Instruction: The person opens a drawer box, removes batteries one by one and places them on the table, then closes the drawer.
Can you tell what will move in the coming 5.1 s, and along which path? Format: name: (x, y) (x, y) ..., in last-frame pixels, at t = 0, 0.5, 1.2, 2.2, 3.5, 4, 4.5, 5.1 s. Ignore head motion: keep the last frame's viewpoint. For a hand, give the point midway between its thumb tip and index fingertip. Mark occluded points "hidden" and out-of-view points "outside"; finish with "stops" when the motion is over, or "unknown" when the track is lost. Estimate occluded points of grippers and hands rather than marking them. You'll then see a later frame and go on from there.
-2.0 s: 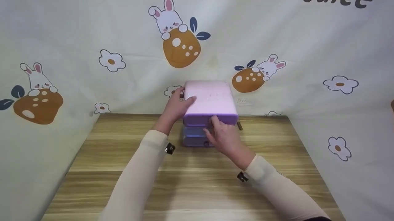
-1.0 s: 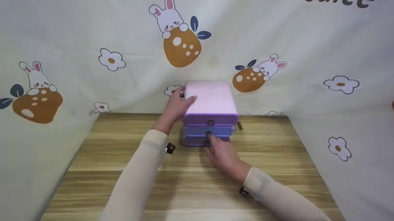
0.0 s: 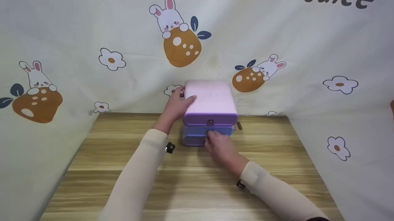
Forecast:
blue plastic drawer: (208, 131) (209, 132) (210, 137) (210, 144) (210, 147) stops
right hand: (205, 141) (206, 143) (208, 155) (208, 170) (203, 165) (195, 150) (191, 156) (188, 157)

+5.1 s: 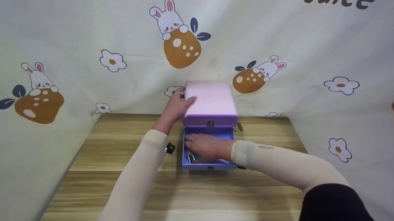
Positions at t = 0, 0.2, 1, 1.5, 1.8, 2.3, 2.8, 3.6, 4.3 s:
green and gold battery: (193, 157) (195, 155) (209, 145) (229, 140) (241, 136) (251, 126) (251, 121) (247, 121) (246, 123)
right hand: (188, 158) (189, 156) (207, 149) (225, 145) (235, 139) (247, 130) (248, 125) (244, 124) (243, 126)

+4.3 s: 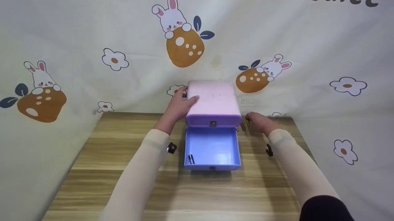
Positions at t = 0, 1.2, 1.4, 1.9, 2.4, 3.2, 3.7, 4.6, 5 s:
black battery: (191, 159) (191, 159) (191, 159) (191, 159) (191, 159) hidden hidden (205, 151) (216, 141)
right hand: (246, 126) (246, 126) (246, 124) (236, 140) (202, 152) (189, 164) (191, 163) (203, 154) (211, 145)

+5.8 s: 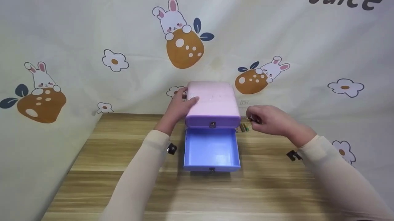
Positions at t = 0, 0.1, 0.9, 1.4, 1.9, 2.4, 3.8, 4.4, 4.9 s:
black battery: (255, 120) (256, 119) (259, 114) (260, 113) (257, 113) (255, 116) (250, 126) stops
right hand: (249, 124) (251, 122) (256, 119) (256, 117) (254, 118) (252, 121) (251, 130) (250, 129) (244, 127)

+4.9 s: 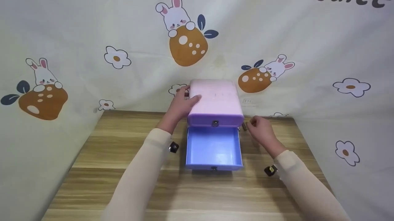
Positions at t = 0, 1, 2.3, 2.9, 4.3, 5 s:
blue plastic drawer: (214, 148) (214, 148) (213, 148) (214, 142) (213, 131) (213, 131)
right hand: (247, 126) (214, 182) (212, 177) (210, 162) (208, 141) (212, 150)

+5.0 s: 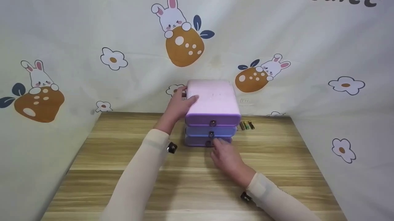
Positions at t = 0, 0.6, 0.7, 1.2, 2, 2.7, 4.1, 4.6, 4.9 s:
purple plastic drawer: (208, 142) (208, 142) (208, 142) (208, 142) (208, 145) (209, 151) (209, 157) stops
right hand: (210, 150) (206, 152) (207, 152) (207, 150) (208, 156) (209, 171) (209, 185) (210, 188) (210, 188)

